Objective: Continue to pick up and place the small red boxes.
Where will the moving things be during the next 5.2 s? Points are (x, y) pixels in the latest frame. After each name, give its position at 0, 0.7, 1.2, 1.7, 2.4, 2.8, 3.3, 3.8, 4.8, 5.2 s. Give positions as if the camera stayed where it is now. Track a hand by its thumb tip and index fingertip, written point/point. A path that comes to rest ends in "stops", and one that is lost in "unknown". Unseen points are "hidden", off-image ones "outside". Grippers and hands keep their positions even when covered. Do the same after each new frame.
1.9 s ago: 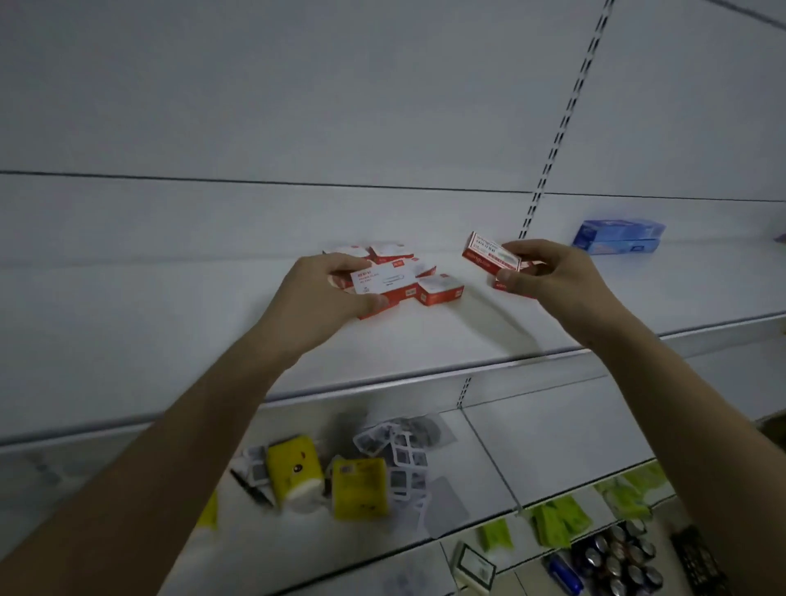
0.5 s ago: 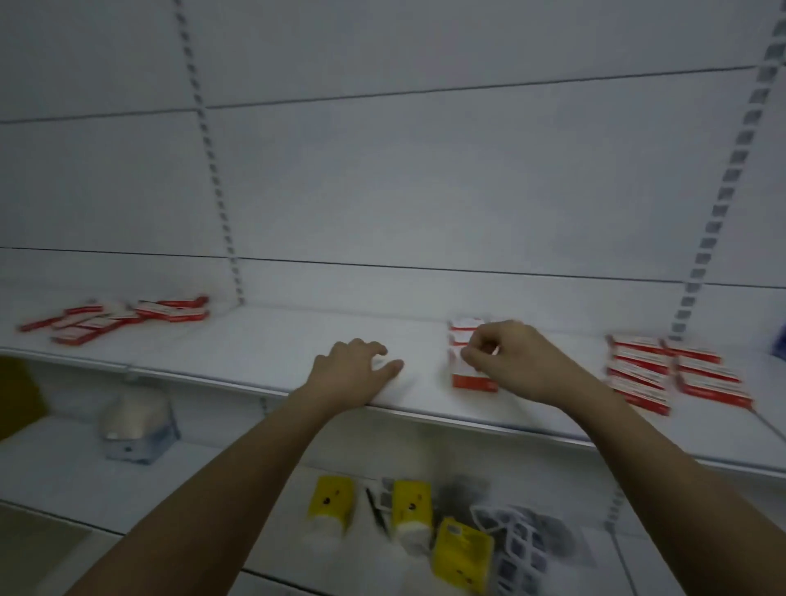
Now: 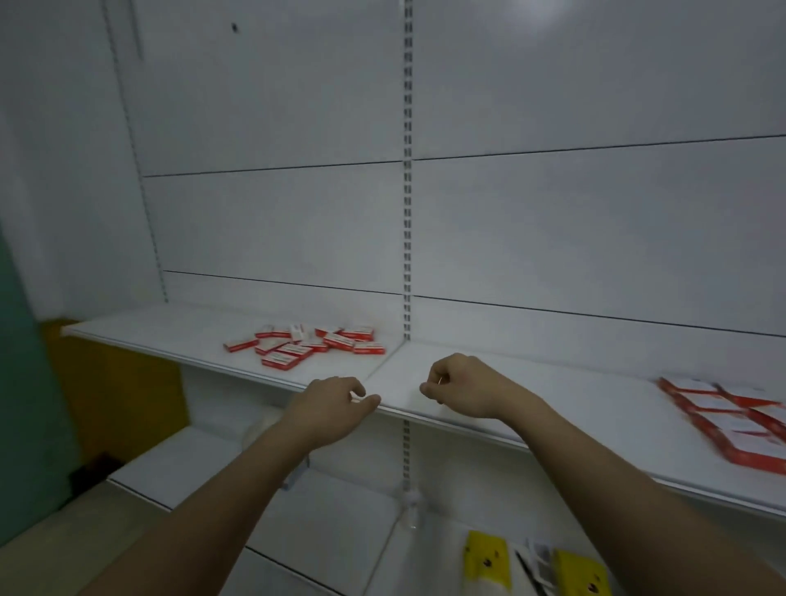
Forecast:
small red box with plain white top: hidden (327, 330) (327, 330) (326, 328) (322, 310) (320, 301) (308, 287) (313, 290) (627, 431) outside
small red and white staple box: hidden (331, 336) (331, 336) (331, 336) (330, 317) (339, 302) (336, 296) (341, 301) outside outside
left hand: (380, 395)/(365, 393) (297, 350)/(300, 353) (309, 312)/(315, 312) (323, 330)/(335, 319) (321, 323)/(327, 306) (320, 315)/(324, 296) (310, 300)/(317, 284) (315, 302)/(327, 286) (621, 453)/(629, 414) outside/(781, 398)
right hand: (420, 385)/(432, 397) (332, 341)/(335, 347) (336, 326)/(340, 329) (336, 337)/(342, 331) (338, 331)/(341, 317) (348, 319)/(352, 303) (348, 312)/(354, 298) (357, 311)/(367, 303) outside outside

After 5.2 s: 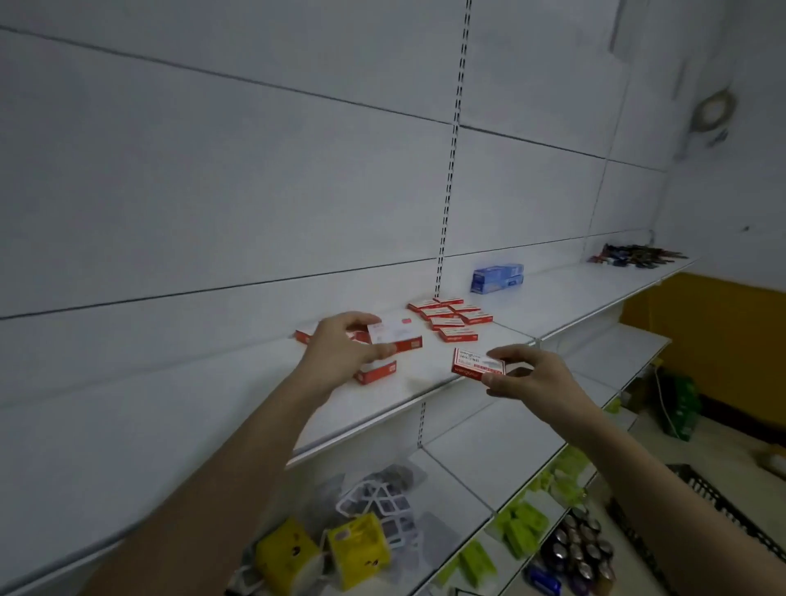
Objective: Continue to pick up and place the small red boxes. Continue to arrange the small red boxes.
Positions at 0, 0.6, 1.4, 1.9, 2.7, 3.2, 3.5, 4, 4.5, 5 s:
small red box with plain white top: (395, 335) (422, 292) (433, 343) (425, 344) (421, 346) stops
small red and white staple box: (478, 365) (484, 300) (495, 327) stops
left hand: (396, 351)/(383, 322) (423, 295)/(411, 274) (442, 345)/(419, 333) (429, 352)/(421, 340) (368, 389)/(337, 388) outside outside outside unknown
right hand: (484, 380)/(486, 357) (491, 304)/(489, 295) (502, 329)/(495, 319) (497, 325)/(488, 316) (410, 358)/(411, 366) (76, 524)/(93, 528) outside outside outside outside

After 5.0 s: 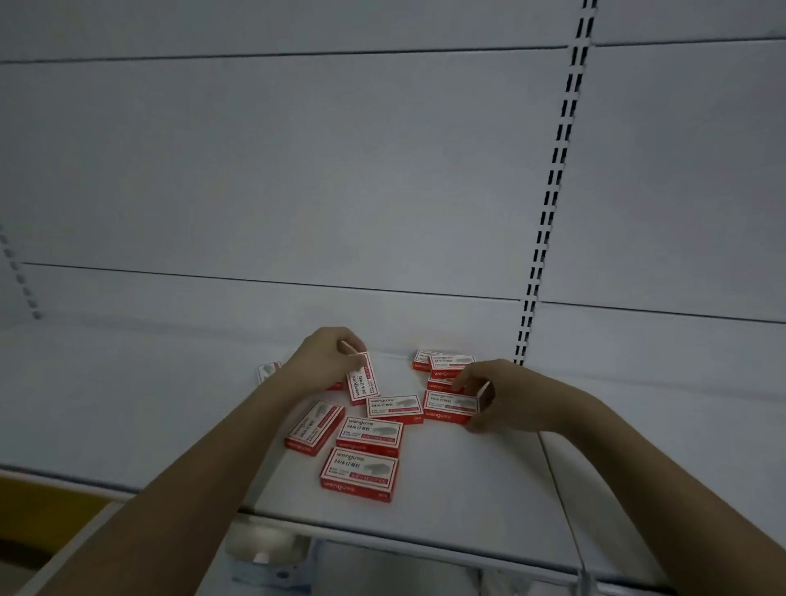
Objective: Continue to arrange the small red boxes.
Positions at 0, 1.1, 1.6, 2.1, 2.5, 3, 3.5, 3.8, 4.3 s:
small red and white staple box: (361, 377) (386, 350) (395, 347) (501, 348) outside outside outside outside outside
small red and white staple box: (451, 407) (456, 382) (473, 352) (626, 347) outside outside outside outside outside
left hand: (361, 358)/(365, 355) (388, 336)/(401, 316) (405, 368)/(396, 333) (503, 376)/(507, 334) outside outside outside outside outside
right hand: (465, 425)/(450, 390) (459, 399)/(454, 367) (477, 381)/(471, 348) (634, 379)/(632, 331) outside outside outside outside outside

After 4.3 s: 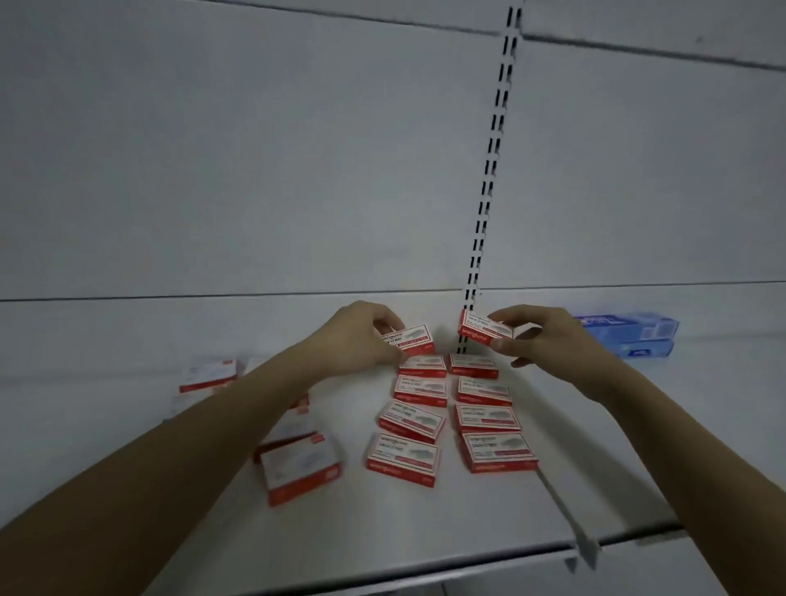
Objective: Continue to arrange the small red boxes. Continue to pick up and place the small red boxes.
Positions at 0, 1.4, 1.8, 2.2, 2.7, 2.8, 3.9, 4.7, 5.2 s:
small red and white staple box: (408, 340) (445, 490) stops
small red and white staple box: (485, 329) (515, 482) stops
left hand: (408, 354)/(406, 332) (455, 508)/(452, 453) (433, 416)/(429, 392) (390, 382)/(390, 363) (127, 436)/(116, 422) outside outside outside outside
right hand: (490, 342)/(484, 318) (520, 497)/(505, 452) (533, 385)/(527, 381) (494, 369)/(491, 360) (242, 398)/(251, 421) (87, 456)/(115, 481) outside outside outside

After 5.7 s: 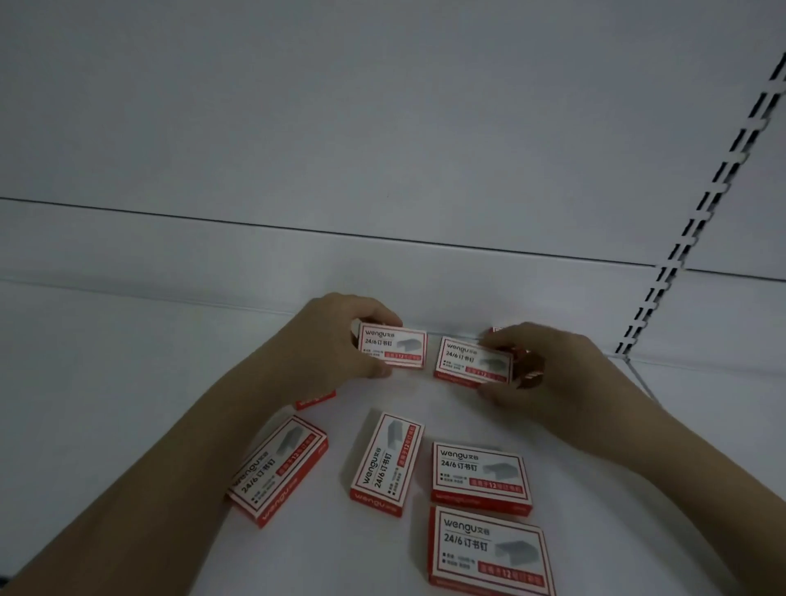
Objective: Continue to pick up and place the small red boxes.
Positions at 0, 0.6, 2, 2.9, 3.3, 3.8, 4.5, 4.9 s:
small red and white staple box: (393, 345) (427, 304) outside outside outside outside outside outside
small red and white staple box: (474, 362) (575, 315) hidden outside outside outside outside hidden
left hand: (393, 371)/(403, 326) (426, 341)/(433, 285) unknown
right hand: (479, 389)/(473, 345) (577, 357)/(578, 300) unknown

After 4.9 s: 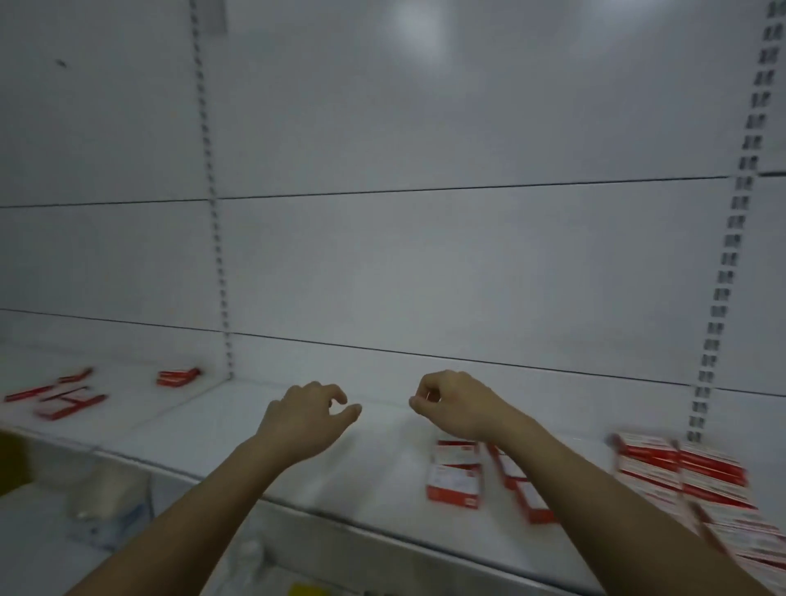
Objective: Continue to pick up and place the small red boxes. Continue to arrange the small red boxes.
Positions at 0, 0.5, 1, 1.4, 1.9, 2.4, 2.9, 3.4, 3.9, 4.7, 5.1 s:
small red and white staple box: (28, 393) (28, 393) (28, 393) (28, 393) (33, 386) (50, 369) (49, 363) (48, 365) (47, 358) (44, 344) (71, 357)
small red and white staple box: (75, 375) (75, 375) (75, 375) (75, 375) (75, 375) (87, 364) (86, 372) (93, 375) (67, 367) (72, 345) (101, 363)
left hand: (361, 402)/(348, 399) (111, 428)/(104, 431) (21, 404)/(17, 407) outside (28, 390)/(33, 382) (39, 377)/(51, 363) (38, 373)/(50, 356) (38, 375)/(50, 356) (35, 371)/(45, 351) (32, 356)/(46, 337) (54, 368)/(75, 349)
right hand: (410, 398)/(419, 410) (168, 406)/(184, 413) (93, 392)/(100, 398) (88, 371)/(92, 377) (72, 363)/(88, 371) (84, 369)/(106, 362) (88, 374)/(91, 366) (115, 370)/(99, 363) (51, 368)/(86, 361) (67, 359)/(78, 340) (93, 375)/(111, 358)

